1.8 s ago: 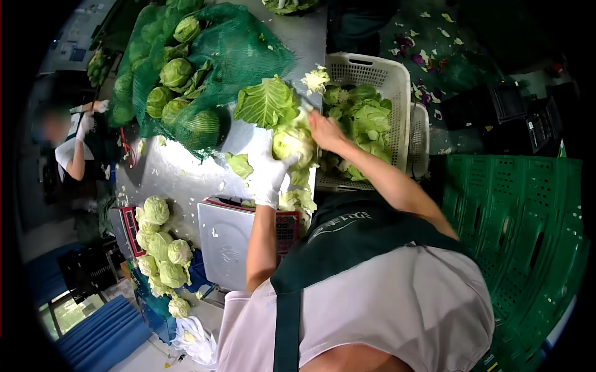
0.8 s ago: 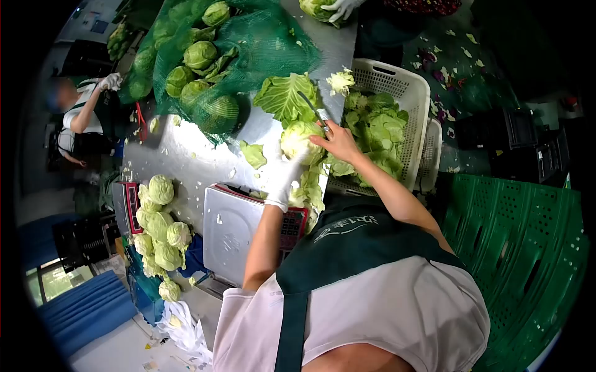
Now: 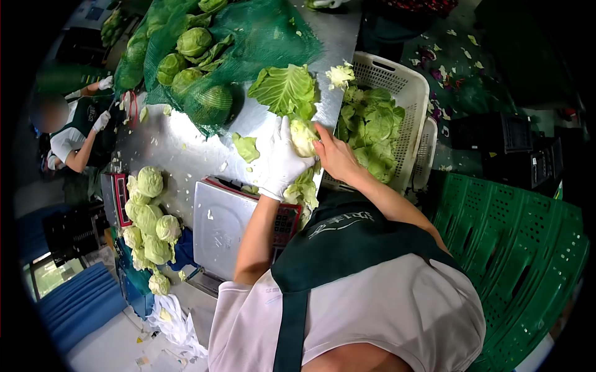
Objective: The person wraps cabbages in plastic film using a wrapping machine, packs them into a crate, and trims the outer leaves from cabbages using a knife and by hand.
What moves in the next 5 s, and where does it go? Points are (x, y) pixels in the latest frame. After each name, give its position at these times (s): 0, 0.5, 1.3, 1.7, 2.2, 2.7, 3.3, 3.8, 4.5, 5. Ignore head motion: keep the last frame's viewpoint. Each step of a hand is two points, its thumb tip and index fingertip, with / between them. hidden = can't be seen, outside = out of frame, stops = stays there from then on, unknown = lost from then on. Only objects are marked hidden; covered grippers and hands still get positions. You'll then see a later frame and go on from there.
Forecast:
trimming knife: (369, 113) (369, 123) (304, 141) (301, 141) (335, 110) (335, 145) (318, 146) (317, 156) (324, 132) (301, 147)
small pale green cabbage: (298, 139) (287, 154) (310, 139) (304, 140) (310, 144) (303, 154) (293, 166) (308, 160) (310, 160) (305, 148)
left hand: (313, 155)/(283, 115) (296, 174)/(271, 139) (322, 149)/(293, 125) (316, 154)/(285, 124) (316, 164)/(283, 121) (313, 169)/(282, 141) (292, 167)/(273, 153) (318, 176)/(288, 137) (322, 177)/(292, 151) (318, 161)/(284, 132)
right hand: (314, 141)/(315, 120) (363, 126)/(373, 119) (319, 157)/(325, 129) (317, 158)/(318, 130) (335, 116)/(336, 106) (322, 152)/(337, 144) (322, 166)/(328, 161) (317, 174)/(320, 146) (331, 154)/(338, 152) (318, 162)/(317, 137)

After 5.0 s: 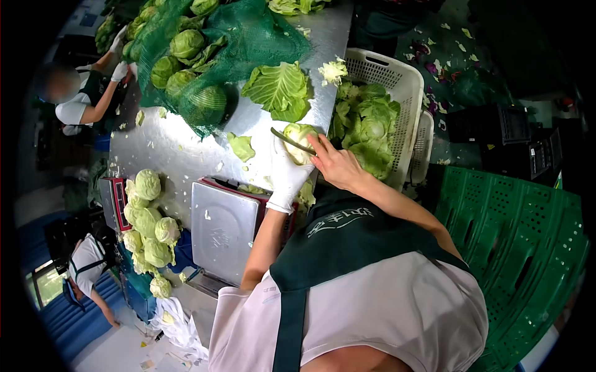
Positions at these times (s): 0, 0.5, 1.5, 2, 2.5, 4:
trimming knife: (295, 143) (321, 105) (307, 142) (342, 121) (318, 119) (347, 125)
small pale green cabbage: (299, 144) (302, 147) (298, 155) (292, 159) (298, 158) (290, 157)
pale green cabbage leaf: hidden (309, 116) (322, 120) stops
left hand: (313, 157)/(278, 129) (314, 163)/(277, 132) (309, 171)/(276, 142) (301, 172)/(275, 147) (313, 177)/(279, 147) (297, 175)/(273, 144)
right hand: (313, 158)/(311, 133) (326, 120)/(327, 107) (311, 160)/(320, 149) (328, 140)/(346, 117) (316, 155)/(317, 134) (347, 152)/(353, 148)

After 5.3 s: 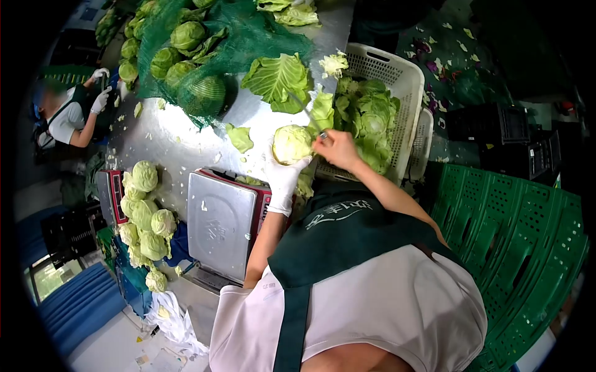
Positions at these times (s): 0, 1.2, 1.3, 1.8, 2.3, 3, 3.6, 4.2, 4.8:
trimming knife: (309, 117) (311, 118) (328, 110) (314, 129) (339, 107) (333, 133) (337, 134) (331, 135) (318, 100)
small pale green cabbage: (292, 146) (289, 151) (284, 153) (285, 152) (209, 153) (141, 217) stops
large leafy cabbage: (202, 95) (202, 95) (202, 95) (202, 95) (202, 95) (202, 95) (201, 93) (215, 110) (248, 110)
left hand: (306, 156)/(274, 136) (268, 151)/(285, 144) (260, 153)/(283, 145) (258, 154)/(289, 143) (189, 170)/(205, 144) (138, 191)/(139, 206) (205, 66)/(198, 60) (213, 115)/(202, 112) (276, 118)/(254, 86)
right hand: (315, 142)/(323, 142) (313, 151)/(319, 137) (332, 136)/(337, 134) (304, 131)/(310, 122) (337, 130)/(340, 119) (336, 155)/(339, 145) (338, 154)/(343, 146) (333, 152)/(335, 142) (319, 122)/(323, 115)

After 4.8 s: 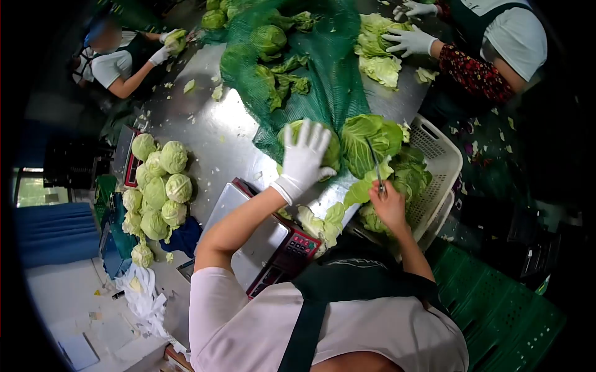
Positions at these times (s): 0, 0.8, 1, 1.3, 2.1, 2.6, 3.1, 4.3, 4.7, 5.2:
trimming knife: (376, 167) (382, 170) (366, 185) (351, 201) (358, 188) (360, 193) (391, 195) (428, 186) (361, 180) (355, 173)
large leafy cabbage: (310, 149) (342, 194) (325, 196) (330, 192) (337, 192) (334, 191) (326, 193) (324, 197) (341, 194) (340, 197)
left hand: (334, 170)/(327, 131) (344, 199)/(319, 170) (337, 221)/(307, 175) (345, 203)/(313, 170) (354, 202)/(321, 171) (341, 207)/(312, 173) (332, 200)/(308, 166) (329, 217)/(307, 167) (345, 219)/(324, 165) (341, 220)/(327, 167)
right hand: (370, 188)/(375, 183) (374, 182)/(368, 190) (352, 192)/(354, 200) (358, 222)/(364, 215) (365, 209)/(369, 201) (361, 208)/(365, 202) (376, 202)/(396, 189) (408, 195)/(421, 187) (358, 205)/(369, 186) (364, 189)/(369, 173)

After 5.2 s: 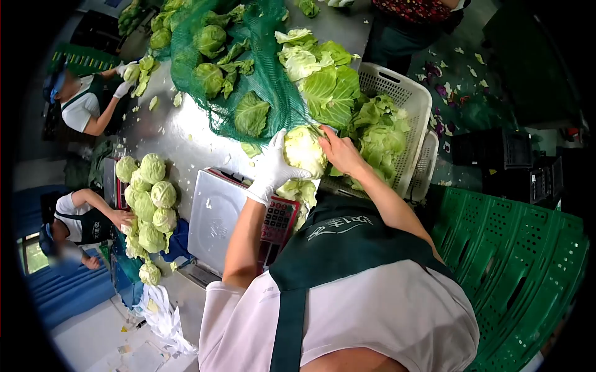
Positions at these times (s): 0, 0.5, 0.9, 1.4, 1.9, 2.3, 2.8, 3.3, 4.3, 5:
trimming knife: (309, 124) (365, 130) (323, 137) (340, 120) (312, 129) (307, 123) (375, 127) (322, 122) (305, 125) (340, 128)
large leafy cabbage: (304, 153) (298, 156) (307, 153) (308, 150) (305, 139) (306, 136) (296, 156) (301, 150) (309, 136) (306, 137)
left hand: (308, 172)/(281, 126) (285, 177)/(285, 130) (306, 156)/(285, 127) (314, 170)/(288, 123) (309, 152)/(276, 119) (318, 150)/(286, 116) (295, 180)/(271, 135) (309, 170)/(273, 136) (325, 150)/(285, 115) (321, 155)/(272, 127)
right hand: (321, 135)/(323, 121) (349, 139)/(369, 118) (324, 149)/(329, 133) (339, 123)/(346, 118) (322, 142)/(323, 121) (320, 134)/(324, 114) (366, 126)/(382, 122) (328, 141)/(330, 128) (322, 134)/(323, 112) (338, 134)/(348, 120)

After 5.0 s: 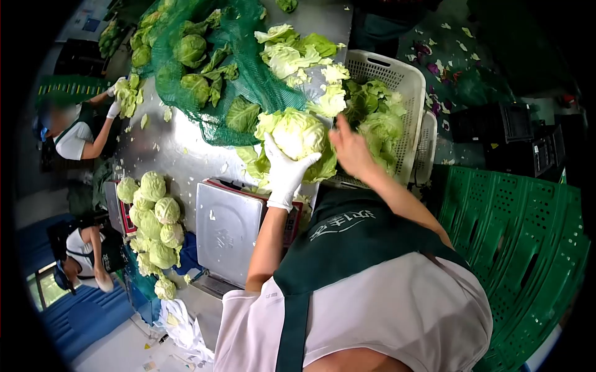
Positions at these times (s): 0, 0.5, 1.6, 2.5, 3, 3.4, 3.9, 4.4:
trimming knife: (333, 123) (308, 118) (343, 101) (309, 129) (312, 104) (327, 112) (338, 121) hidden
large leafy cabbage: (299, 137) (304, 129) (298, 143) (295, 132) (300, 130) (293, 140) (284, 144) (294, 150)
left hand: (317, 154)/(263, 131) (322, 145)/(279, 122) (310, 161)/(269, 140) (315, 143)/(288, 109) (322, 141)/(285, 116) (313, 153)/(271, 130) (291, 157)/(263, 140) (277, 149)/(293, 140)
right hand: (331, 129)/(341, 113) (319, 133)/(329, 113) (350, 109)/(348, 105) (316, 139)/(326, 113) (321, 121)/(325, 108) (326, 119)/(332, 119) (336, 125)/(342, 118) (300, 160)/(315, 124)

